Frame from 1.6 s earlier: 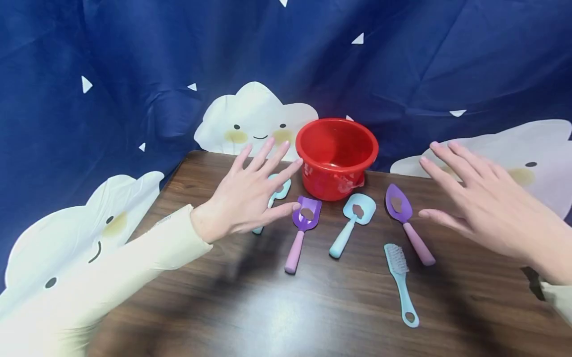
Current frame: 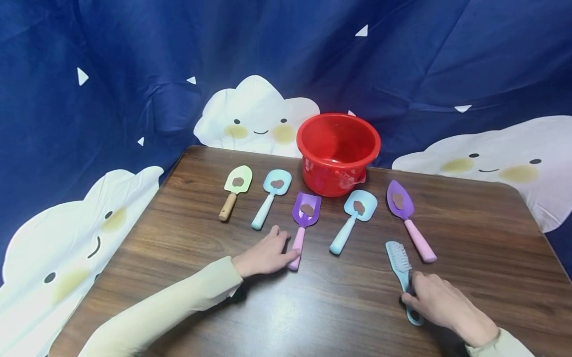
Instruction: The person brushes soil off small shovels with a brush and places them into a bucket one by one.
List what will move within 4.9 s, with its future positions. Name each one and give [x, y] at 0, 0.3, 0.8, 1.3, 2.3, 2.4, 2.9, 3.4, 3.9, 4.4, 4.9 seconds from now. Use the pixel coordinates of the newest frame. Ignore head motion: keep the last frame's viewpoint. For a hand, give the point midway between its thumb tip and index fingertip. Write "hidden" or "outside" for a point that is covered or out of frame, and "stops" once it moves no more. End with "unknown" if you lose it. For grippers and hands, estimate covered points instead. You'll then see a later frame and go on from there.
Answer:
light blue scrub brush: [404, 279] [402, 278] [404, 275] [401, 271] [403, 256] [403, 254] [401, 231] [384, 208] [350, 209] [341, 212] [341, 212]
left hand: [300, 246] [304, 247] [306, 244] [311, 235] [310, 237] [310, 237] [309, 234] [316, 233] [319, 235] stops
right hand: [415, 295] [416, 297] [413, 289] [414, 284] [416, 260] [415, 257] [413, 234] [393, 213] [359, 213] [346, 216] [345, 215]

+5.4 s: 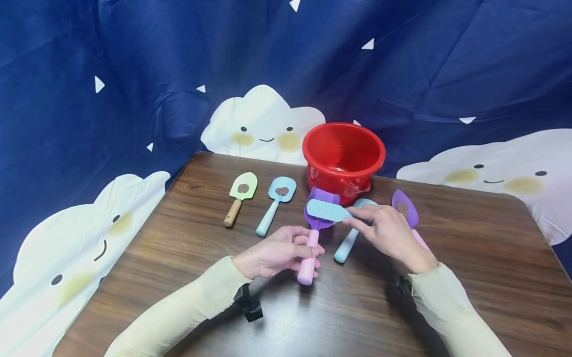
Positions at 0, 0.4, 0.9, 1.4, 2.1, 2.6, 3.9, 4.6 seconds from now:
purple square-bladed shovel with pink handle: [315, 231] [314, 231] [314, 235] [309, 233] [307, 244] [307, 243] [311, 245] [309, 237]
light blue scrub brush: [348, 215] [349, 209] [352, 198] [343, 223] [345, 211] [345, 207] [352, 204] [340, 227]
left hand: [325, 245] [323, 244] [324, 250] [319, 246] [317, 258] [317, 257] [322, 262] [320, 252]
right hand: [352, 216] [353, 211] [357, 199] [349, 223] [349, 212] [348, 207] [356, 204] [345, 229]

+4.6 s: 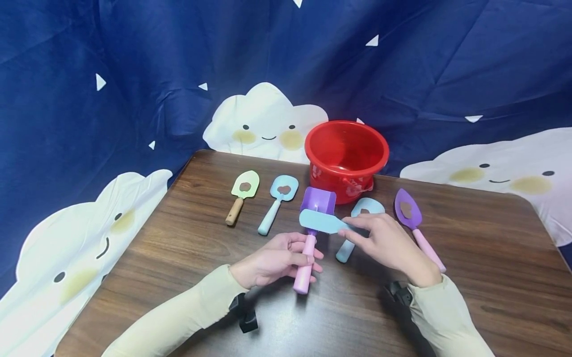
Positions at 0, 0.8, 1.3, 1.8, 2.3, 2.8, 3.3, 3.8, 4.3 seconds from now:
light blue scrub brush: [342, 227] [353, 208] [357, 204] [344, 230] [346, 223] [360, 201] [346, 224] [347, 222] [357, 204]
left hand: [322, 252] [322, 257] [324, 261] [321, 254] [321, 254] [323, 262] [322, 257] [323, 261] [326, 264]
right hand: [348, 228] [356, 210] [362, 206] [349, 232] [351, 224] [365, 204] [351, 226] [352, 223] [362, 206]

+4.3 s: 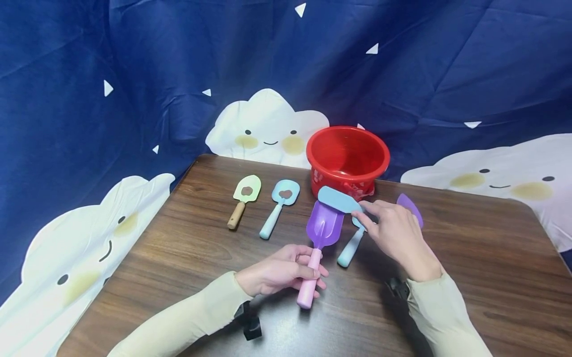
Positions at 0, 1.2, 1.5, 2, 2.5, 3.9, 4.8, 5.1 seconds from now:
purple square-bladed shovel with pink handle: [317, 250] [318, 248] [318, 250] [315, 243] [315, 247] [309, 241] stops
light blue scrub brush: [358, 208] [358, 215] [363, 209] [349, 234] [354, 219] [372, 205] [371, 206] [355, 222]
left hand: [328, 268] [329, 268] [329, 268] [327, 261] [327, 266] [321, 258] [319, 259] [327, 263]
right hand: [363, 210] [363, 218] [366, 212] [353, 236] [359, 223] [377, 206] [377, 209] [360, 225]

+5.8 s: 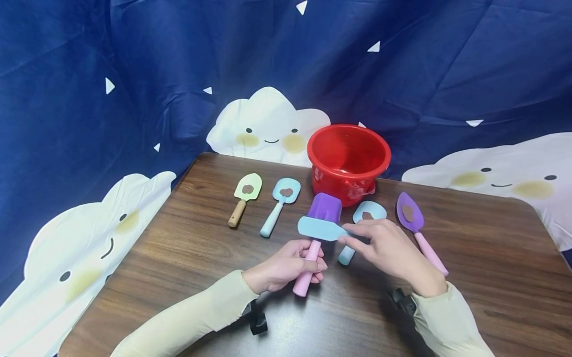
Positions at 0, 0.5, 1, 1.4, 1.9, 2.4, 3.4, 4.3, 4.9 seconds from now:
light blue scrub brush: [343, 234] [347, 219] [361, 203] [353, 222] [348, 231] [362, 213] [346, 233] [364, 208] [352, 229]
right hand: [347, 236] [351, 220] [365, 203] [359, 224] [354, 233] [366, 214] [351, 235] [367, 210] [358, 234]

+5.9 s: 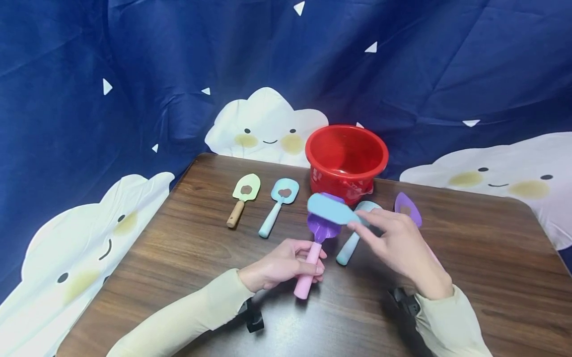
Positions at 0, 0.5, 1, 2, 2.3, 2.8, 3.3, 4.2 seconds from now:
light blue scrub brush: [353, 218] [344, 228] [361, 207] [348, 237] [358, 222] [363, 214] [342, 239] [370, 213]
right hand: [357, 221] [348, 229] [366, 206] [354, 239] [364, 224] [366, 216] [348, 242] [373, 215]

